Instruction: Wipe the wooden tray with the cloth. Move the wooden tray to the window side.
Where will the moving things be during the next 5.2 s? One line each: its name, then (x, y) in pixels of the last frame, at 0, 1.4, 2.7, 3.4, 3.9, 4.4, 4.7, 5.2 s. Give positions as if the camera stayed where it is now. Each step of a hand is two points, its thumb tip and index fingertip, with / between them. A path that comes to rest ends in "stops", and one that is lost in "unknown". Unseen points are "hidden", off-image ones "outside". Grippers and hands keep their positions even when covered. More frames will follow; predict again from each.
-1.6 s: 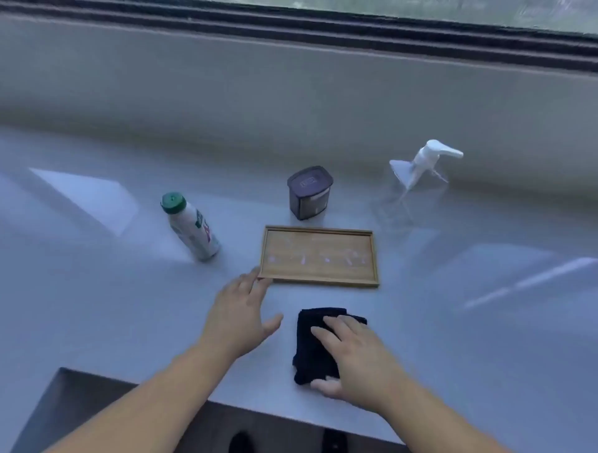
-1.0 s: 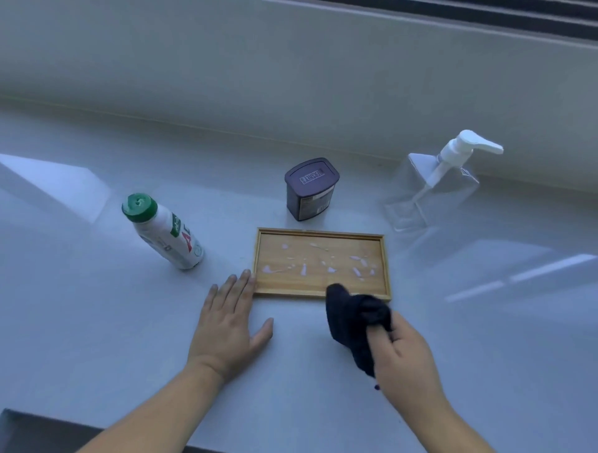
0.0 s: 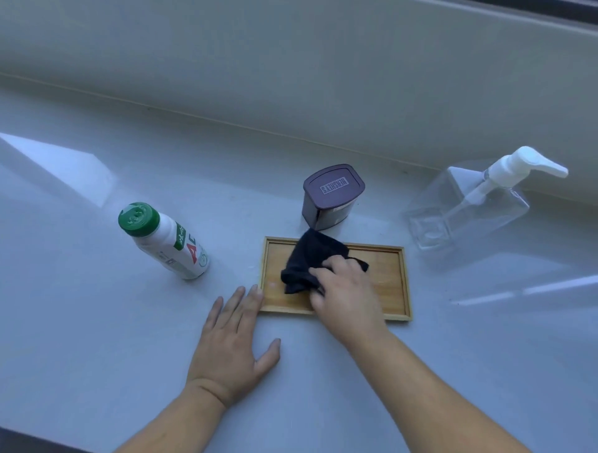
black cloth: (313, 260) (313, 272) (314, 268) (356, 360) (329, 419) stops
wooden tray: (336, 278) (336, 278) (336, 278) (336, 278) (341, 299) (344, 299) (388, 315) (534, 318)
left hand: (275, 340)/(257, 292) (264, 324)/(255, 292) (272, 323)/(262, 296) (272, 326)/(263, 297) (274, 301)/(265, 281) (286, 282)/(283, 283) (333, 300)/(329, 308) (486, 301)/(512, 309)
right hand: (317, 293)/(315, 273) (312, 293)/(312, 288) (314, 285)/(320, 282) (376, 409)/(373, 394) (424, 343)/(423, 330) (445, 316)/(426, 311) (527, 345)/(478, 329) outside

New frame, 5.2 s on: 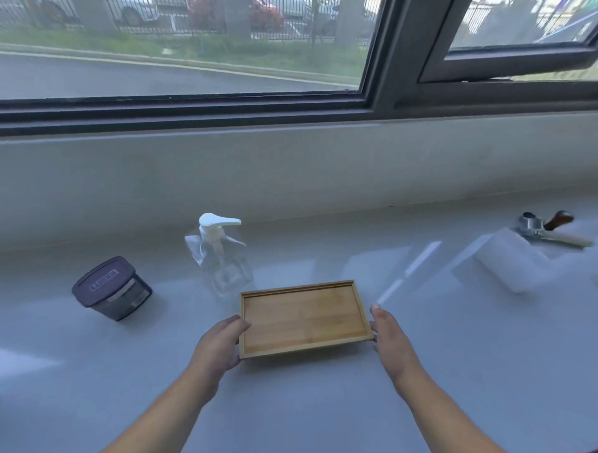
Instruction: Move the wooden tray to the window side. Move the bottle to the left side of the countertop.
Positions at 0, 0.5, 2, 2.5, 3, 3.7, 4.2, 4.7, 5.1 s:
wooden tray: (304, 319) (331, 270) (325, 232) stops
left hand: (245, 326)/(252, 327) (293, 264)/(291, 266) (303, 235)/(292, 228) (285, 306)/(272, 281) outside outside outside unknown
right hand: (377, 306)/(365, 306) (400, 247)/(385, 252) (365, 229)/(374, 220) (299, 304)/(306, 280) outside/(28, 380) outside outside unknown

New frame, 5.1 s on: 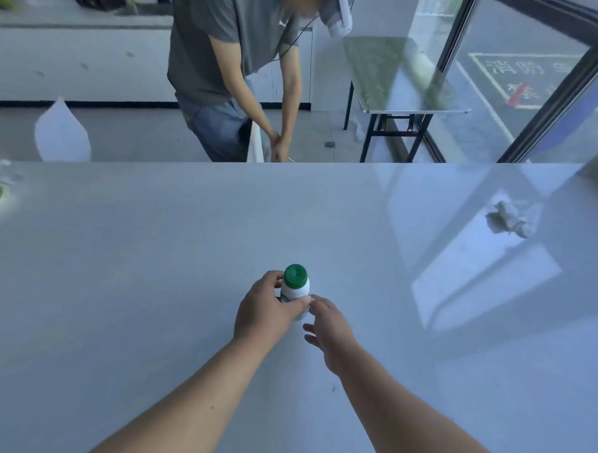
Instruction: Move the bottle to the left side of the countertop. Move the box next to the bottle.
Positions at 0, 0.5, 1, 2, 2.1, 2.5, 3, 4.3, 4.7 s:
small box with purple lid: hidden hidden hidden outside outside outside outside (356, 313) (352, 316)
left hand: (311, 297)/(290, 280) (309, 306)/(276, 279) (475, 377)/(445, 325) unknown
right hand: (308, 305)/(304, 299) (309, 309)/(305, 303) (512, 383)/(532, 356) unknown

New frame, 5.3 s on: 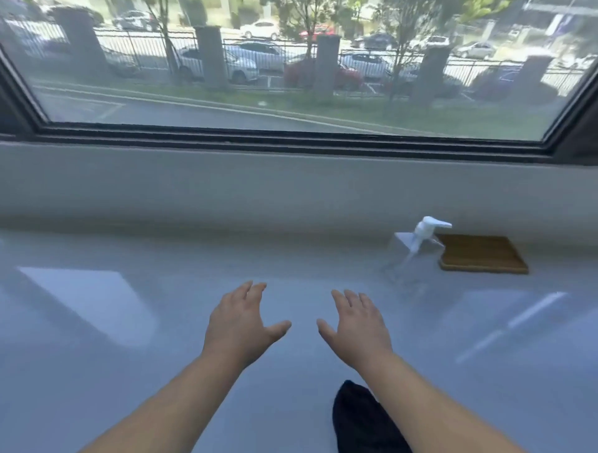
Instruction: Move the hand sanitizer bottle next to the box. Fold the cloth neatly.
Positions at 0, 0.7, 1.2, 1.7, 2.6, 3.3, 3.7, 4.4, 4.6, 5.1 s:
clear hand sanitizer pump bottle: (414, 253) (419, 251) (340, 249) outside outside outside outside hidden hidden hidden
left hand: (291, 316)/(262, 277) (430, 259)/(403, 221) (348, 257)/(314, 219) outside unknown
right hand: (320, 317)/(338, 289) (433, 275)/(432, 270) (358, 272)/(354, 266) outside outside outside outside (381, 444)/(385, 407) (414, 452)/(417, 428) (404, 408)/(408, 413)

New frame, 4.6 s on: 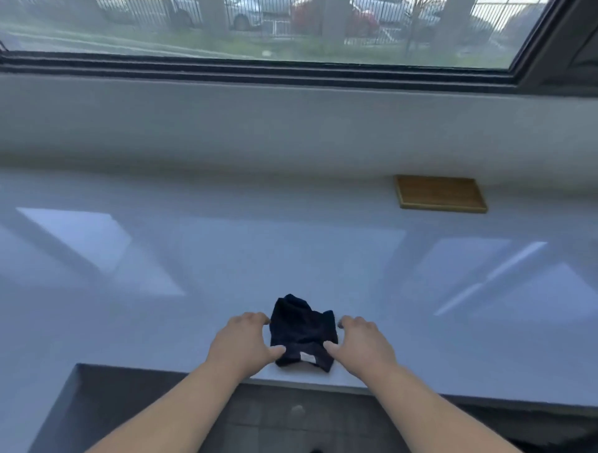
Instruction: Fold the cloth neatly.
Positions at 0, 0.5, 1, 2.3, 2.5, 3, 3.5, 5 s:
black cloth: (303, 333) (311, 338) (324, 224) (292, 211) (291, 219) (318, 212) (333, 216) (322, 233)
left hand: (283, 347)/(269, 317) (298, 301)/(298, 310) (313, 165)/(320, 174) (298, 115)/(311, 130) (281, 135)/(290, 147) (260, 160)/(269, 159) (270, 172)/(280, 166) (293, 165)/(288, 173)
right hand: (327, 344)/(339, 330) (322, 309)/(330, 316) (323, 213)/(334, 214) (326, 199)/(317, 204) (343, 191)/(342, 183) (376, 166)/(375, 155) (395, 161)/(391, 154) (375, 185)/(371, 193)

